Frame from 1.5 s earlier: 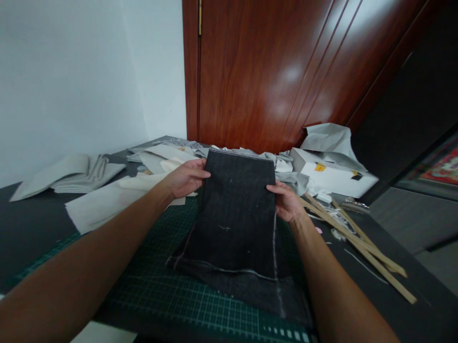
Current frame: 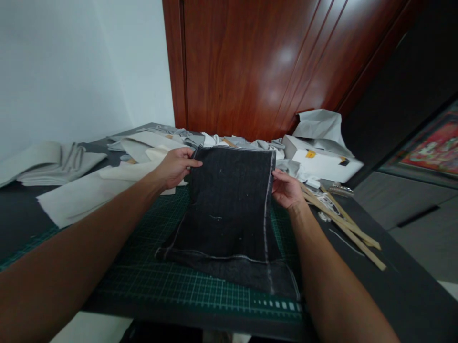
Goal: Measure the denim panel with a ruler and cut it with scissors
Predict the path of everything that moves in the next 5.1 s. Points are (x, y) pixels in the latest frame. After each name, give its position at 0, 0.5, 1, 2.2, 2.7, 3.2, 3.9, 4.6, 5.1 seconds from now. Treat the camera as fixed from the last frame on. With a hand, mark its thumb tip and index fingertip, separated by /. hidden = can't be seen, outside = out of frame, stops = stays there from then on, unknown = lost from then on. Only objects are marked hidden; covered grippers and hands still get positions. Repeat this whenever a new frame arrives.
dark denim panel: (229, 214) (229, 215) (228, 213) (225, 195) (216, 167) (178, 187) (171, 177) (165, 165) (174, 168)
black tailor's scissors: (230, 169) (230, 169) (230, 169) (230, 169) (230, 169) (230, 169) (212, 166) (207, 153) (200, 175)
left hand: (204, 165)/(196, 159) (205, 165)/(195, 159) (204, 163)/(195, 157) (197, 146)/(192, 141) (172, 131)/(158, 123) (153, 153)/(142, 138) (199, 220)/(194, 213) (192, 182)/(187, 187) (218, 172)/(213, 173)
right hand: (270, 172)/(272, 169) (271, 174)/(275, 170) (275, 167)/(273, 170) (274, 150)/(282, 157) (276, 125)/(283, 119) (288, 190)/(291, 190) (230, 177)/(230, 172) (240, 171)/(231, 162) (236, 184)/(244, 187)

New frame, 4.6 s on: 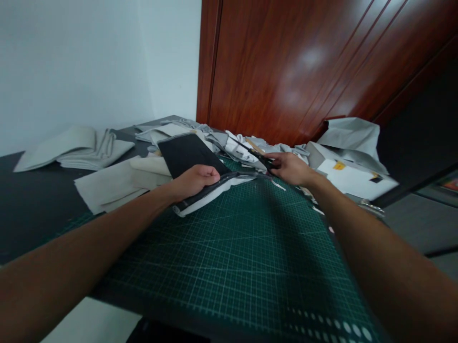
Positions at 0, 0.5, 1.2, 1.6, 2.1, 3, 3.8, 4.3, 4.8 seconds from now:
dark denim panel: (197, 160) (210, 166) (247, 204) (233, 187) (252, 226) (259, 228) (255, 217) (259, 213) (258, 210)
black tailor's scissors: (258, 155) (292, 184) (316, 184) (322, 185) (323, 186) (336, 192) (346, 185) (352, 186) (355, 185)
left hand: (222, 181)/(216, 185) (253, 174)/(247, 175) (259, 192)/(250, 192) (266, 213)/(264, 220) (273, 207)/(266, 203) (270, 211)/(264, 205) (284, 186)/(293, 175) (292, 179)/(304, 167) (287, 165)/(295, 157)
right hand: (268, 174)/(259, 164) (275, 190)/(276, 194) (277, 189)/(289, 189) (278, 191)/(290, 190) (283, 194)/(293, 191) (300, 197)/(302, 195) (304, 200)/(303, 185) (311, 198)/(313, 184) (310, 198)/(318, 184)

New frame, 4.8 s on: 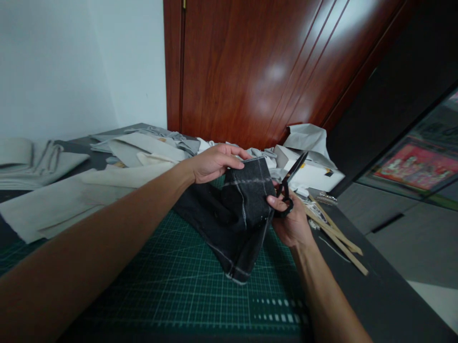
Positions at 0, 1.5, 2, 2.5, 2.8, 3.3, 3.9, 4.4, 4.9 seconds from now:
dark denim panel: (223, 214) (205, 268) (208, 278) (226, 296) hidden hidden hidden hidden hidden
black tailor's scissors: (286, 182) (297, 225) (302, 236) stops
left hand: (246, 169)/(252, 162) (209, 190)/(201, 184) (216, 199)/(205, 193) (216, 212)/(217, 206) (260, 229)/(275, 218) (235, 186)/(249, 177) (216, 153)/(212, 159) (196, 148)/(202, 145) (185, 136)/(187, 134)
right hand: (267, 197)/(274, 184) (310, 251)/(298, 235) (287, 268)/(292, 271) (297, 268)/(304, 266) (331, 221)/(331, 209) (347, 180)/(347, 175) (360, 159)/(350, 161) (357, 176)/(345, 168) (363, 155)/(351, 156)

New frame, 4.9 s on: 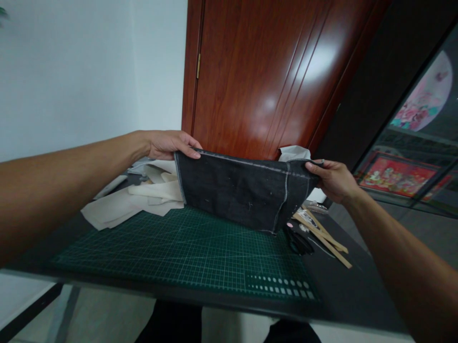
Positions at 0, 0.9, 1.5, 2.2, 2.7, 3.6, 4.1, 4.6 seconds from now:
dark denim panel: (238, 191) (232, 189) (235, 181) (211, 231) (204, 215) (204, 215) (206, 221) (202, 214)
black tailor's scissors: (296, 239) (296, 239) (296, 239) (296, 239) (296, 239) (291, 232) (289, 229) hidden
left hand: (201, 160)/(202, 158) (196, 153)/(192, 145) (194, 144)/(193, 135) (218, 204)/(223, 202) (254, 250)/(262, 229) (259, 240)/(259, 232) (264, 246)/(256, 246) (249, 211)/(242, 216)
right hand: (305, 165)/(305, 166) (307, 162)/(305, 169) (311, 156)/(309, 164) (252, 201)/(254, 199) (284, 201)/(286, 206) (302, 240)/(293, 231) (299, 244)/(295, 237) unknown

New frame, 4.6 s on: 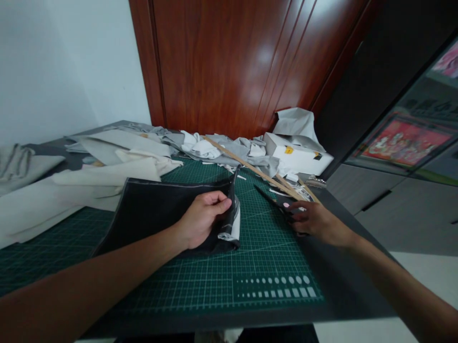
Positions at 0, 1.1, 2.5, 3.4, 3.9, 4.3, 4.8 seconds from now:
dark denim panel: (168, 212) (183, 205) (189, 206) (185, 209) (188, 207) (189, 210) (197, 209)
black tailor's scissors: hidden (264, 179) (262, 182) (254, 196) (256, 194) (263, 190) (274, 183)
left hand: (237, 202)/(228, 209) (238, 213)/(231, 222) (238, 217)/(235, 222) (232, 206)/(231, 213) (247, 214)/(244, 217) (249, 223)/(239, 199) (280, 267)/(283, 240)

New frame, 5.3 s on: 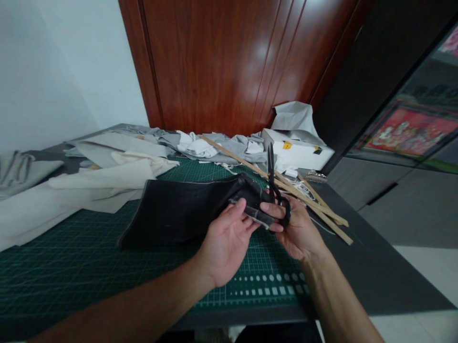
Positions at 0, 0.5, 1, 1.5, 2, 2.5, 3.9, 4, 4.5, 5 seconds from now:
dark denim panel: (195, 210) (194, 208) (192, 202) (197, 201) (155, 170) (120, 156) (147, 180) stops
black tailor's scissors: (272, 186) (270, 184) (270, 185) (268, 186) (259, 211) (221, 253) (234, 240) (234, 241) (234, 243) (234, 244)
left hand: (246, 199)/(257, 199) (259, 217)/(262, 198) (253, 207)/(248, 202) (264, 206)/(263, 198) (222, 154)/(215, 154) (193, 137)/(185, 138) (219, 166)/(213, 161) (219, 166)/(213, 163) (219, 165)/(210, 156) (219, 166)/(212, 161)
right hand: (260, 210)/(269, 197) (257, 218)/(265, 198) (253, 218)/(263, 201) (253, 214)/(261, 204) (237, 232)/(238, 220) (187, 326)/(202, 266) (209, 293)/(213, 261) (208, 293)/(213, 263) (206, 287)/(214, 270) (206, 294)/(215, 276)

